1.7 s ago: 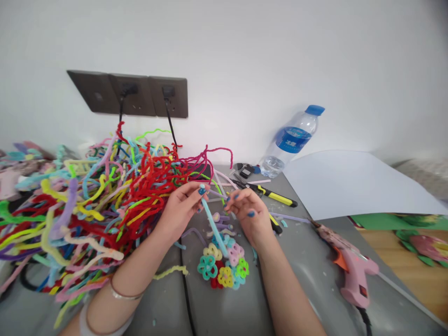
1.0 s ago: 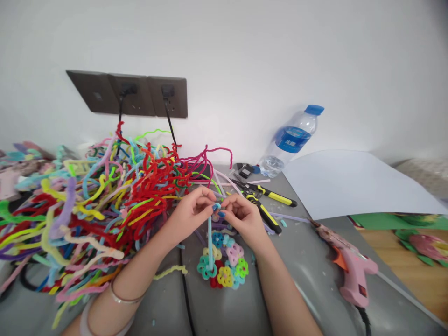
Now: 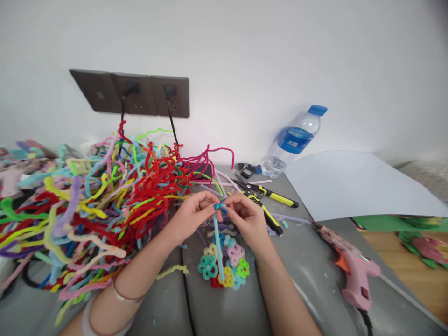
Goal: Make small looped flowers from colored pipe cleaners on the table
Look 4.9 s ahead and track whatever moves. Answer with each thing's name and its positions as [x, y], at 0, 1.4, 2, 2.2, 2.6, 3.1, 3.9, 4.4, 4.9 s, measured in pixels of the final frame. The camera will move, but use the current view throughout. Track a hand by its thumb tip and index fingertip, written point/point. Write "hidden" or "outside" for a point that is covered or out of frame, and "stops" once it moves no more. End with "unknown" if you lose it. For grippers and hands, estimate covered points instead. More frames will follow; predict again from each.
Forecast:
light blue pipe cleaner: [218, 239] [213, 215] [213, 214] [213, 215] [214, 216] [213, 217] [183, 244] stops
left hand: [224, 204]/[218, 206] [207, 213]/[208, 215] [207, 212]/[208, 214] [208, 213]/[208, 215] [207, 215]/[208, 218] [208, 213]/[209, 216] [203, 225]/[200, 227] stops
right hand: [223, 207]/[223, 207] [238, 197]/[228, 199] [236, 196]/[229, 200] stops

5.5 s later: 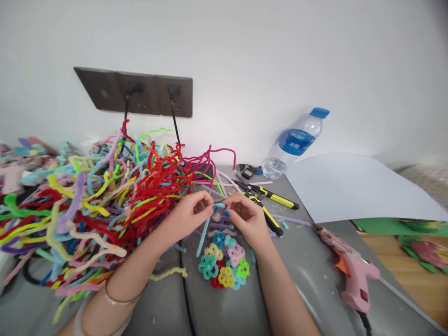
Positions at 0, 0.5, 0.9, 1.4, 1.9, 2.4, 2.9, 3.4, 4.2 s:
light blue pipe cleaner: [206, 227] [213, 236] [224, 241] [222, 238] [224, 244] [229, 251] [229, 262] [234, 280] [238, 290]
yellow and black pliers: [265, 201] [265, 201] [265, 201] [265, 201] [270, 195] [373, 267] [283, 283] [276, 282] [289, 303]
left hand: [214, 208]/[211, 212] [221, 213]/[216, 217] [224, 213]/[218, 220] [224, 214]/[214, 218] [230, 217]/[216, 219] [235, 218]/[222, 220] [238, 224]/[227, 227] [245, 233]/[228, 236] [255, 248]/[238, 253]
right hand: [225, 208]/[224, 205] [225, 207]/[226, 211] [228, 205]/[227, 209] [260, 202]/[260, 191] [262, 205]/[267, 185] [329, 267]/[325, 232] [276, 294]/[269, 266] [272, 294]/[268, 272] [279, 317]/[273, 297]

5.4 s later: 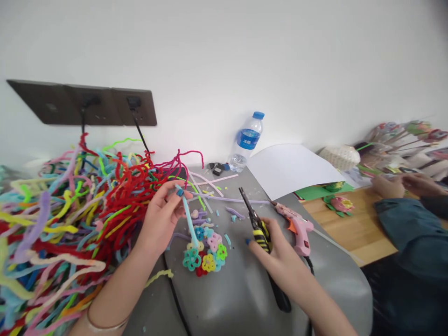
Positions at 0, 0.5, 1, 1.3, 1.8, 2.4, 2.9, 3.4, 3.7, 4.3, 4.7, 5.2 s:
light blue pipe cleaner: [189, 218] [196, 223] [215, 224] [218, 213] [218, 195] [218, 197] [229, 191] [224, 199] [224, 200] [227, 201] [228, 200] [225, 208]
yellow and black pliers: [259, 233] [232, 184] [229, 187] stops
left hand: [184, 190]/[180, 184] [190, 196]/[190, 194] [198, 202]/[195, 201] [197, 199]/[192, 203] [199, 202]/[194, 205] [210, 223]/[208, 226] [196, 204]/[193, 196] [193, 205]/[194, 198] [194, 205]/[197, 201] [199, 210]/[201, 207] [199, 210]/[202, 211] [202, 208]/[200, 207]
right hand: [251, 237]/[254, 225] [233, 192]/[232, 181] [229, 193]/[229, 181] [212, 209]/[204, 196] [213, 192]/[210, 197] [214, 194]/[209, 203] [225, 191]/[218, 192] [219, 199]/[211, 201] [219, 199]/[211, 202] [221, 201]/[213, 203] [222, 200]/[214, 202] [219, 207]/[212, 205]

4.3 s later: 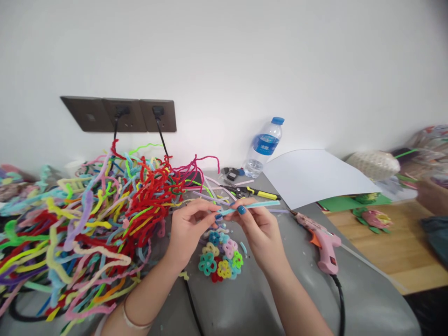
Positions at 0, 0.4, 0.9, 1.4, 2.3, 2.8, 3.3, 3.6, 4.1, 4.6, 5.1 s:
light blue pipe cleaner: [246, 207] [248, 207] [245, 215] [251, 214] [253, 216] [247, 226] [220, 214] [214, 201] [191, 239] [192, 246] [192, 244]
left hand: [217, 214]/[220, 211] [218, 214]/[221, 216] [222, 213]/[219, 211] [225, 213]/[221, 220] [232, 219]/[226, 224] [229, 218]/[224, 216] [209, 201]/[210, 202] [202, 204]/[205, 200] [200, 221]/[200, 216] [203, 228]/[201, 230] [204, 228]/[205, 229]
right hand: [241, 207]/[232, 209] [242, 206]/[234, 208] [239, 213]/[232, 211] [241, 213]/[235, 212] [242, 215]/[238, 214] [234, 221]/[233, 220] [247, 222]/[242, 218] [259, 227]/[256, 229] stops

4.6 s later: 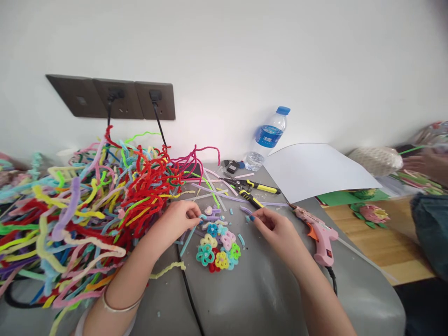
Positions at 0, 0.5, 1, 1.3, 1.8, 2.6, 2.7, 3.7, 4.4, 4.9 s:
light blue pipe cleaner: [190, 237] [189, 236] [189, 236] [189, 236] [188, 228] [217, 241] [218, 241] [196, 176] [195, 177] [203, 182]
left hand: [201, 219]/[199, 221] [202, 220]/[203, 221] [203, 219]/[203, 221] [202, 220]/[201, 222] [201, 211]/[201, 213] [232, 227]/[226, 222] [233, 228]/[228, 221] [198, 183]/[201, 186] [199, 183]/[200, 184] [204, 188]/[206, 189]
right hand: [253, 218]/[252, 222] [255, 217]/[253, 222] [259, 219]/[255, 220] [258, 219]/[252, 220] [253, 219]/[248, 221] [241, 225]/[235, 228] [237, 222]/[235, 230] [282, 200]/[273, 201] [258, 219]/[256, 222] [252, 223]/[248, 222]

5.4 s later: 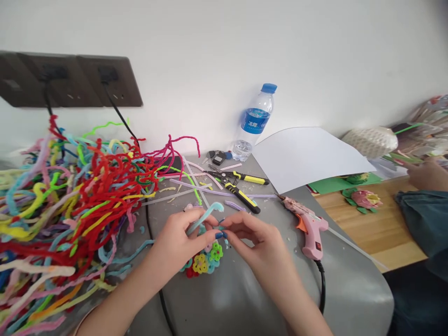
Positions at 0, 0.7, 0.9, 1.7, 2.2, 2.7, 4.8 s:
light blue pipe cleaner: [202, 218] [209, 213] [218, 220] [219, 222] [210, 213] [205, 209] [199, 213]
tiny light blue pipe cleaner snippet: [221, 226] [244, 218] [239, 220] [234, 222] [245, 213] [245, 213] hidden
left hand: [217, 229]/[216, 228] [203, 217]/[211, 215] [207, 221]/[216, 223] [208, 224]/[216, 225] [199, 219]/[204, 218] [193, 212]/[202, 213] [190, 210]/[200, 212]
right hand: [225, 231]/[221, 231] [249, 216]/[245, 212] [243, 220]/[241, 224] [238, 222]/[239, 230] [252, 206]/[243, 206] [234, 193]/[240, 179] unknown

